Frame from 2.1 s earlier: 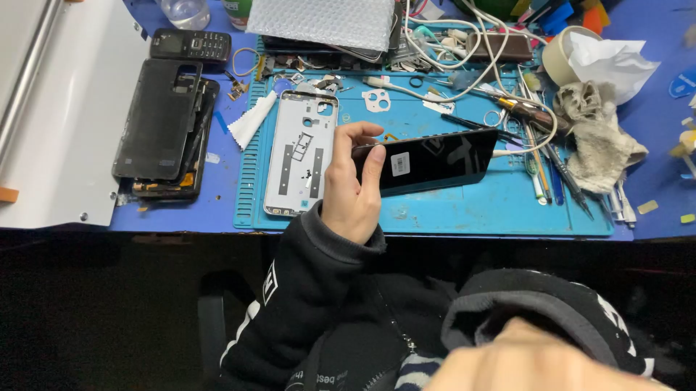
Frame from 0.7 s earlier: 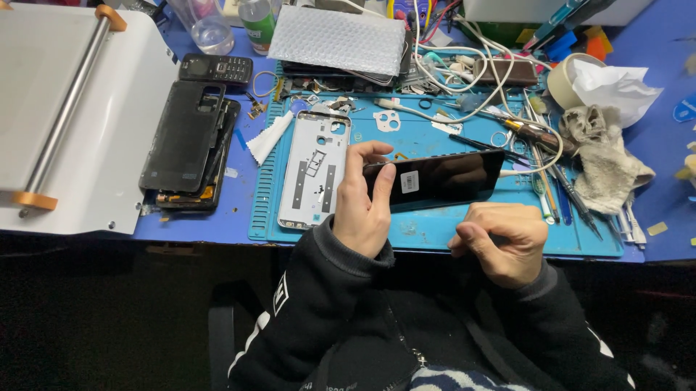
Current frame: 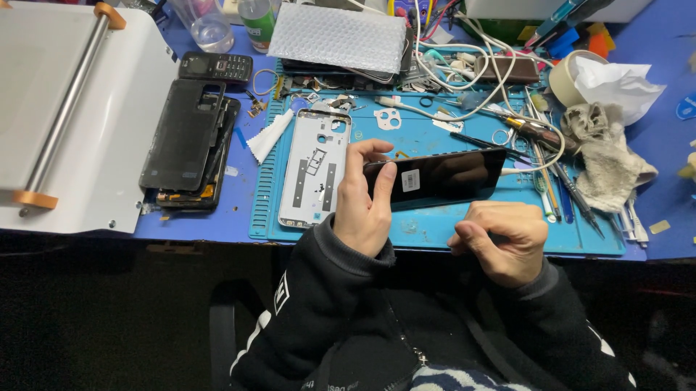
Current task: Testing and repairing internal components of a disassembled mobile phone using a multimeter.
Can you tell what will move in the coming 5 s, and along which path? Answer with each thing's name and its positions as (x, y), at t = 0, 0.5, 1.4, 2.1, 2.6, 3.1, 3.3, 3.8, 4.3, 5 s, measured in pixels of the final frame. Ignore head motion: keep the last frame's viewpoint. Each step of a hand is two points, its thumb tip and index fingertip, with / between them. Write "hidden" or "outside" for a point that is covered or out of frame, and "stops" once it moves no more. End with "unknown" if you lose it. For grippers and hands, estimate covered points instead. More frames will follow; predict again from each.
disassembled smartphone: (435, 178) (433, 178) (433, 177) (431, 178) (431, 181) (446, 193) (456, 210) (450, 224) (433, 217) (421, 229)
white charging cable: (555, 129) (555, 129) (555, 129) (555, 129) (540, 128) (562, 130) stops
left hand: (391, 165)/(386, 149) (390, 166)/(385, 148) (390, 166)/(385, 149) (388, 167)/(382, 148) (390, 168)/(383, 150) (426, 202)/(404, 170) (430, 217)/(404, 187) (425, 241)/(443, 222) (408, 251)/(426, 232) (422, 266)/(437, 248)
right hand: (459, 220)/(458, 237) (459, 219)/(456, 237) (455, 219)/(455, 237) (520, 173)/(528, 151) (512, 183)/(509, 171) (497, 203)/(503, 142) (515, 223)/(509, 209) (485, 275)/(479, 273) (469, 268)/(473, 248) (425, 199)/(449, 216)

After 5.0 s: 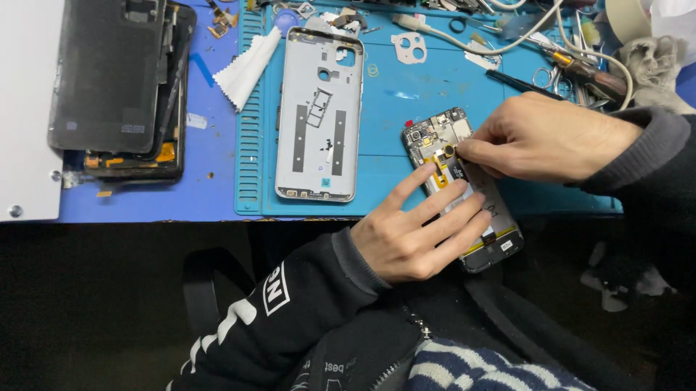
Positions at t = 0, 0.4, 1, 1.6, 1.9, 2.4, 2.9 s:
disassembled smartphone: (461, 189) (465, 196) (488, 216) (486, 219) (486, 218) (467, 199) (479, 184)
left hand: (459, 233)/(483, 214) (460, 237)/(487, 218) (468, 241)/(499, 225) (469, 240)/(503, 225) (469, 235)/(504, 222) (461, 238)/(489, 220) (464, 230)/(494, 210)
right hand: (459, 147)/(481, 167) (461, 149)/(515, 180) (458, 150)/(519, 175) (452, 156)/(505, 174) (446, 150)/(498, 174) (507, 129)/(521, 127) (485, 144)/(505, 139)

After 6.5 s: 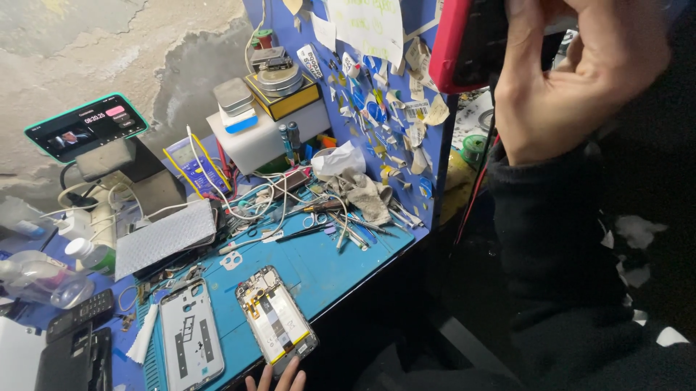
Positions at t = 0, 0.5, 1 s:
right hand: outside (499, 13)/outside (506, 5)/outside

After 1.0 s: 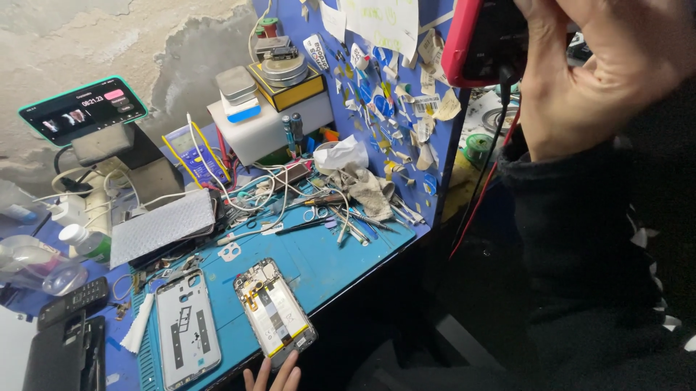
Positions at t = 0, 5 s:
right hand: (529, 6)/outside outside

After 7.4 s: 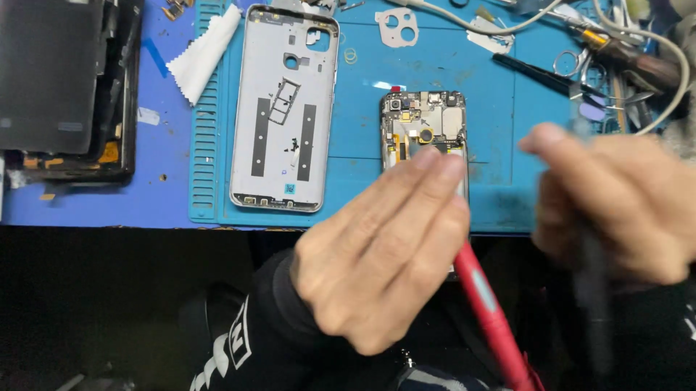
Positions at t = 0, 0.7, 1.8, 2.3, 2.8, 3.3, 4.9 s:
red multimeter probe: (484, 299) (355, 241) (424, 142) (425, 134) stops
black multimeter probe: (593, 255) (574, 174) (525, 148) stops
left hand: (433, 215)/(458, 193) (418, 188)/(392, 169) (451, 127)/(421, 118) (452, 116)/(422, 112) (447, 113)/(419, 111) (442, 108)/(419, 116) (444, 105)/(419, 114)
right hand: (543, 172)/(548, 133) (531, 145)/(519, 132) (474, 169)/(474, 136) (474, 169)/(474, 140) (470, 160)/(473, 128) stops

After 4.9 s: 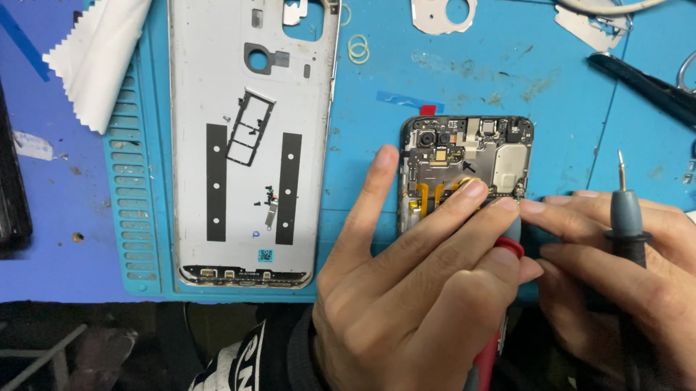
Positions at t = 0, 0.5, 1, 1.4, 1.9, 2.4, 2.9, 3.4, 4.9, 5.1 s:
red multimeter probe: (494, 310) (485, 306) (490, 309) (484, 313) (490, 315) (487, 314) (484, 313) (481, 312) (499, 354) (526, 356)
black multimeter probe: (633, 277) (645, 241) (656, 212) (672, 197) (650, 216) (654, 228) (641, 239) (633, 241) (685, 285) outside
left hand: (539, 264)/(492, 275) (537, 259)/(481, 270) (541, 262)/(484, 273) (535, 263)/(476, 279) (538, 266)/(481, 278) (536, 264)/(478, 282) (529, 259)/(467, 286) (529, 258)/(469, 282) (557, 299)/(516, 300) (597, 309)/(553, 322)

